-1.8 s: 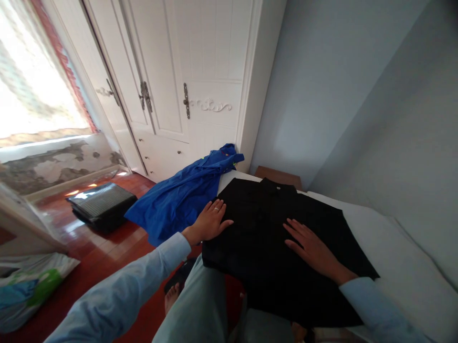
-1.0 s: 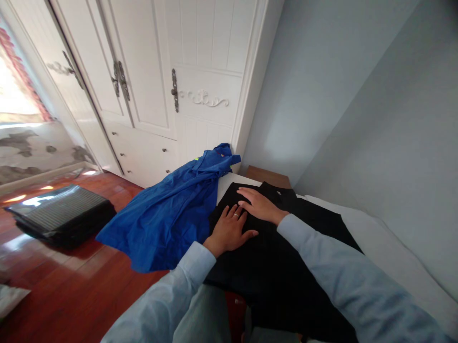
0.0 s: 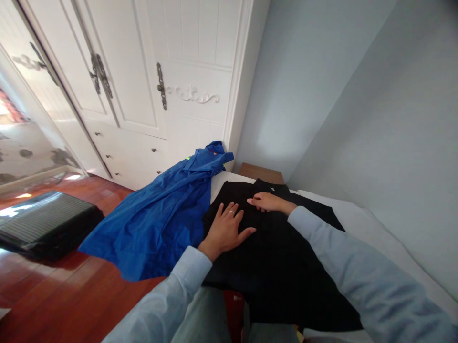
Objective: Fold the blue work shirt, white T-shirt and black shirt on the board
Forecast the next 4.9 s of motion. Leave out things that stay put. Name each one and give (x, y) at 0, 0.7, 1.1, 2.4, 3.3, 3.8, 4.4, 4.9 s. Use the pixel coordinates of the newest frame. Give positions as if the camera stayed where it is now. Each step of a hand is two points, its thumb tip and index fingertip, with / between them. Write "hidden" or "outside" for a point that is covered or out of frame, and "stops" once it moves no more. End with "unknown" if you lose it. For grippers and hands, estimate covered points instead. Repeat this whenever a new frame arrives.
black collared shirt: (270, 246) (272, 245) (285, 257) (285, 257) (285, 257) (285, 257) (275, 251) (278, 253)
left hand: (253, 230)/(244, 212) (248, 228)/(247, 216) (244, 221)/(244, 215) (245, 227)/(246, 221) (247, 224)/(245, 224) (249, 229)/(247, 223) (246, 233)/(248, 225) (250, 239)/(253, 224)
right hand: (245, 201)/(253, 208) (256, 201)/(255, 196) (252, 201)/(251, 195) (262, 233)/(265, 212) (264, 245)/(258, 219) (258, 211)/(256, 200) (249, 208)/(245, 205) (248, 213)/(244, 205)

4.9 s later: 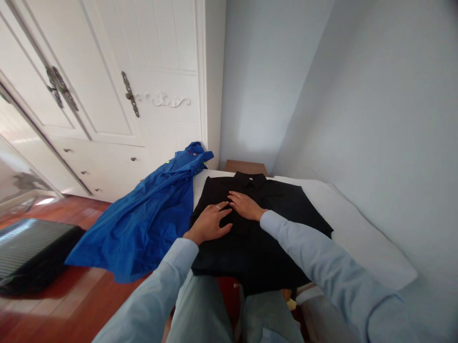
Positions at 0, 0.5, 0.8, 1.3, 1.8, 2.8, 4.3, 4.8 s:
black collared shirt: (252, 232) (252, 232) (252, 232) (252, 232) (259, 227) (261, 238) (262, 239) (261, 236)
left hand: (231, 225)/(233, 212) (226, 221)/(228, 213) (190, 259)/(195, 253) unknown
right hand: (230, 203)/(226, 198) (233, 204)/(228, 200) (264, 267)/(256, 271) (306, 288)/(309, 279) unknown

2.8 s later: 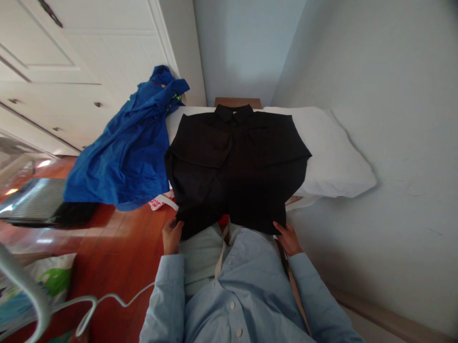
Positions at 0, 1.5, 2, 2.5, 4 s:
left hand: (182, 221)/(182, 219) (188, 218)/(185, 220) (188, 218)/(184, 222) (176, 214)/(174, 218) (178, 220)/(171, 213)
right hand: (274, 222)/(274, 219) (274, 222)/(277, 214) (273, 224)/(275, 215) (273, 227)/(276, 216) (286, 216)/(287, 215)

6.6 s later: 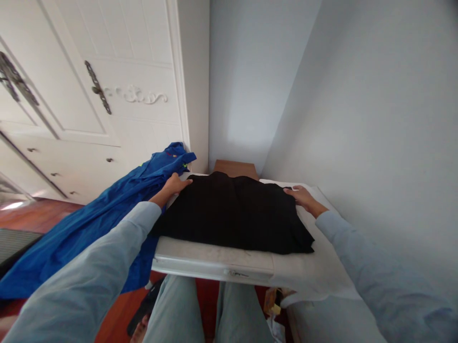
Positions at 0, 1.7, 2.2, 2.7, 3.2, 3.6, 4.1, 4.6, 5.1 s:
left hand: (192, 181)/(180, 178) (175, 221)/(173, 209) (171, 225)/(169, 211) (171, 227)/(169, 213) (178, 203)/(172, 198) (197, 183)/(188, 180) (187, 180)/(182, 173) (222, 188)/(216, 180) (210, 187)/(202, 182)
right hand: (283, 190)/(288, 187) (306, 250)/(303, 221) (318, 250)/(306, 222) (303, 232)/(304, 219) (302, 209)/(303, 209) (279, 189)/(286, 187) (288, 188)/(290, 184) (243, 185)/(242, 177) (257, 189)/(256, 183)

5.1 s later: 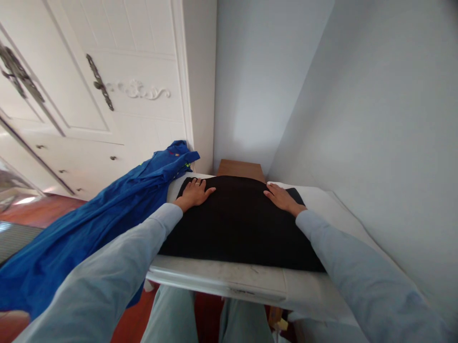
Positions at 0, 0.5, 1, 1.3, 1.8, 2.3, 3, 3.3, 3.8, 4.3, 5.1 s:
left hand: (214, 189)/(205, 182) (240, 195)/(238, 185) (232, 195)/(228, 185) (219, 194)/(217, 186) stops
right hand: (264, 193)/(264, 186) (238, 192)/(236, 183) (266, 194)/(266, 188) (269, 196)/(268, 189) (269, 196)/(269, 189) (269, 197)/(270, 189) (270, 197)/(271, 190) (270, 197)/(271, 190) (269, 197)/(271, 189) (270, 197)/(270, 189) (239, 199)/(234, 195)

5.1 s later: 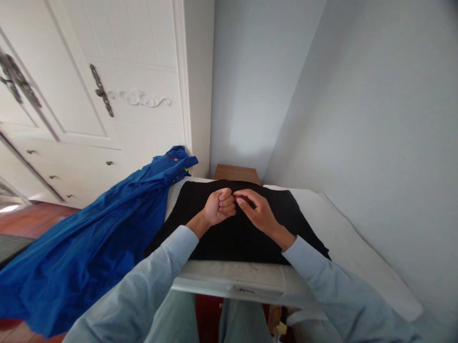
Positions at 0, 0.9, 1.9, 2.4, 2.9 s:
left hand: (230, 198)/(218, 200) (234, 211)/(225, 211) (233, 212)/(224, 212) (233, 213)/(224, 212) (231, 210)/(222, 210)
right hand: (238, 199)/(233, 196) (237, 211)/(238, 212) (237, 209)/(239, 214) (237, 211)/(240, 216) (236, 212)/(235, 209)

